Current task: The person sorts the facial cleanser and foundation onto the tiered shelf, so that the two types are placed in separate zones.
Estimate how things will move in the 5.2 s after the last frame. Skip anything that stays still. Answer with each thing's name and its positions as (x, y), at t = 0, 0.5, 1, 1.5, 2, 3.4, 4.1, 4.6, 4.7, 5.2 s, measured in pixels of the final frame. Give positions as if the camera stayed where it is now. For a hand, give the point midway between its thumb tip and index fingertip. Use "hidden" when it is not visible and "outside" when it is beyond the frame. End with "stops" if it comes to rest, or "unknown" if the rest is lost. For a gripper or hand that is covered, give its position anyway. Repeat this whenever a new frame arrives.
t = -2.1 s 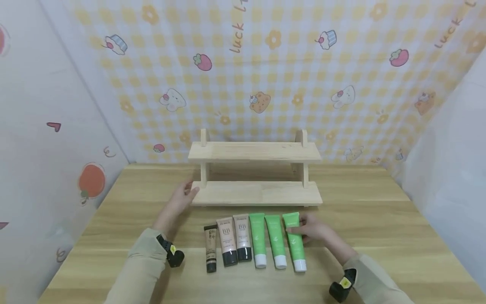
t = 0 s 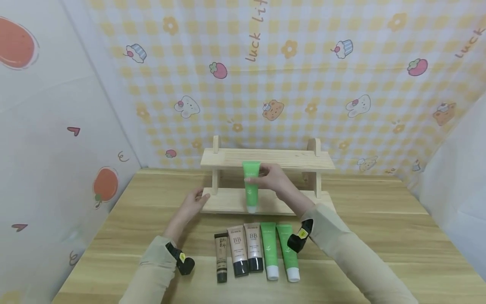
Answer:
green cleanser tube: (251, 186) (245, 168) (234, 147) (228, 139) stops
right hand: (245, 177) (238, 160) (229, 139) (222, 132) (222, 131) (248, 167) (263, 193) (270, 210) (272, 214) (287, 229)

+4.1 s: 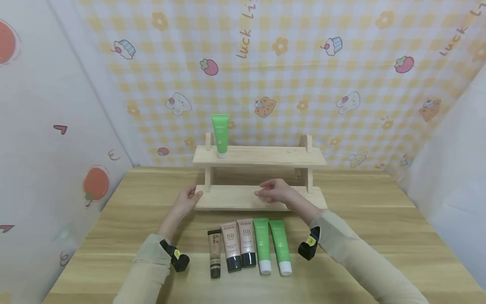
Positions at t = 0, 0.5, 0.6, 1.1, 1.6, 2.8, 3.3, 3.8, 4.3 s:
green cleanser tube: (281, 247) (281, 247) (281, 247) (281, 247) (280, 246) (282, 240) (278, 223) (271, 203) (269, 187)
right hand: (256, 190) (263, 206) (264, 210) (279, 225) (276, 239) (277, 232) (273, 215) (267, 195) (264, 180)

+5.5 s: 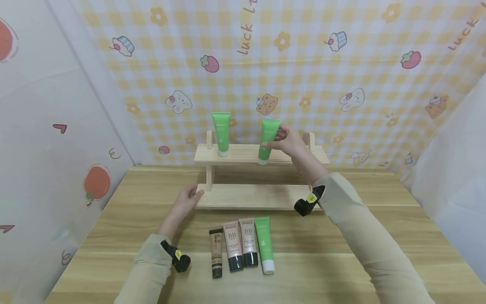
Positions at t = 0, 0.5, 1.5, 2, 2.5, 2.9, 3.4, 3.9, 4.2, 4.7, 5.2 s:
green cleanser tube: (265, 245) (265, 245) (265, 245) (265, 245) (265, 245) (265, 245) (265, 244) (263, 243) (263, 244) (269, 243) (278, 226)
right hand: (262, 136) (260, 130) (263, 136) (269, 153) (268, 187) (270, 214) (264, 231) (258, 238) (256, 239) (264, 236) (273, 217)

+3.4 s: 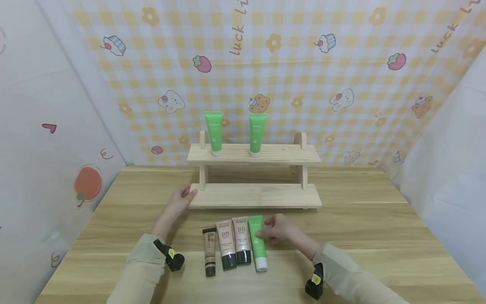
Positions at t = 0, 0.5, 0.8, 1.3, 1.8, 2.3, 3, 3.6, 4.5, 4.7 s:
green cleanser tube: (258, 242) (256, 242) (256, 242) (263, 241) (271, 224) (278, 205) (288, 181) (296, 152) (297, 134) (298, 135)
right hand: (258, 230) (251, 237) (250, 237) (257, 235) (266, 215) (274, 198) (286, 175) (294, 146) (297, 128) (297, 128)

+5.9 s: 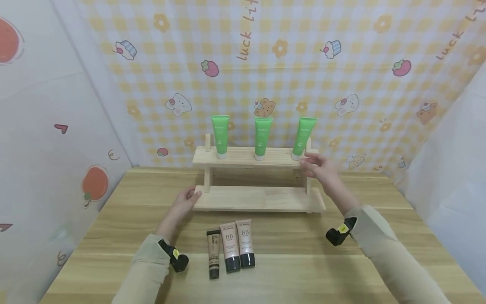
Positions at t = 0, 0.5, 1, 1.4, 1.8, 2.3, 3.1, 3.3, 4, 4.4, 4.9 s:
pink BB cream tube: (245, 243) (245, 243) (245, 243) (245, 243) (246, 242) (248, 240) (238, 196) (235, 187) (222, 180) stops
right hand: (301, 158) (279, 177) (250, 211) (246, 226) (243, 232) (242, 230) (234, 189) (230, 180) (217, 174) (216, 178) (218, 183)

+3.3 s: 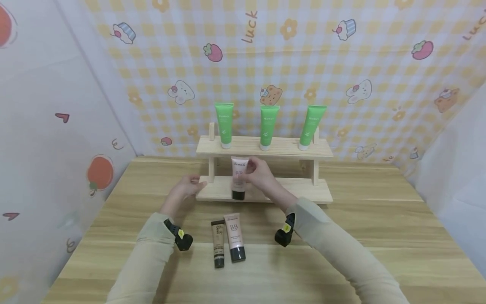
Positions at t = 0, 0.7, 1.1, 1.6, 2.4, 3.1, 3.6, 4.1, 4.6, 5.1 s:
pink BB cream tube: (239, 178) (226, 171) stops
pink BB cream tube: (235, 237) (235, 237) (235, 237) (235, 237) (235, 237) (235, 237) (234, 237) (236, 235) (241, 232) (249, 222)
right hand: (235, 172) (221, 166) (220, 170) (222, 174) (233, 188) (235, 217) (231, 226) (231, 226) (234, 222) (241, 213)

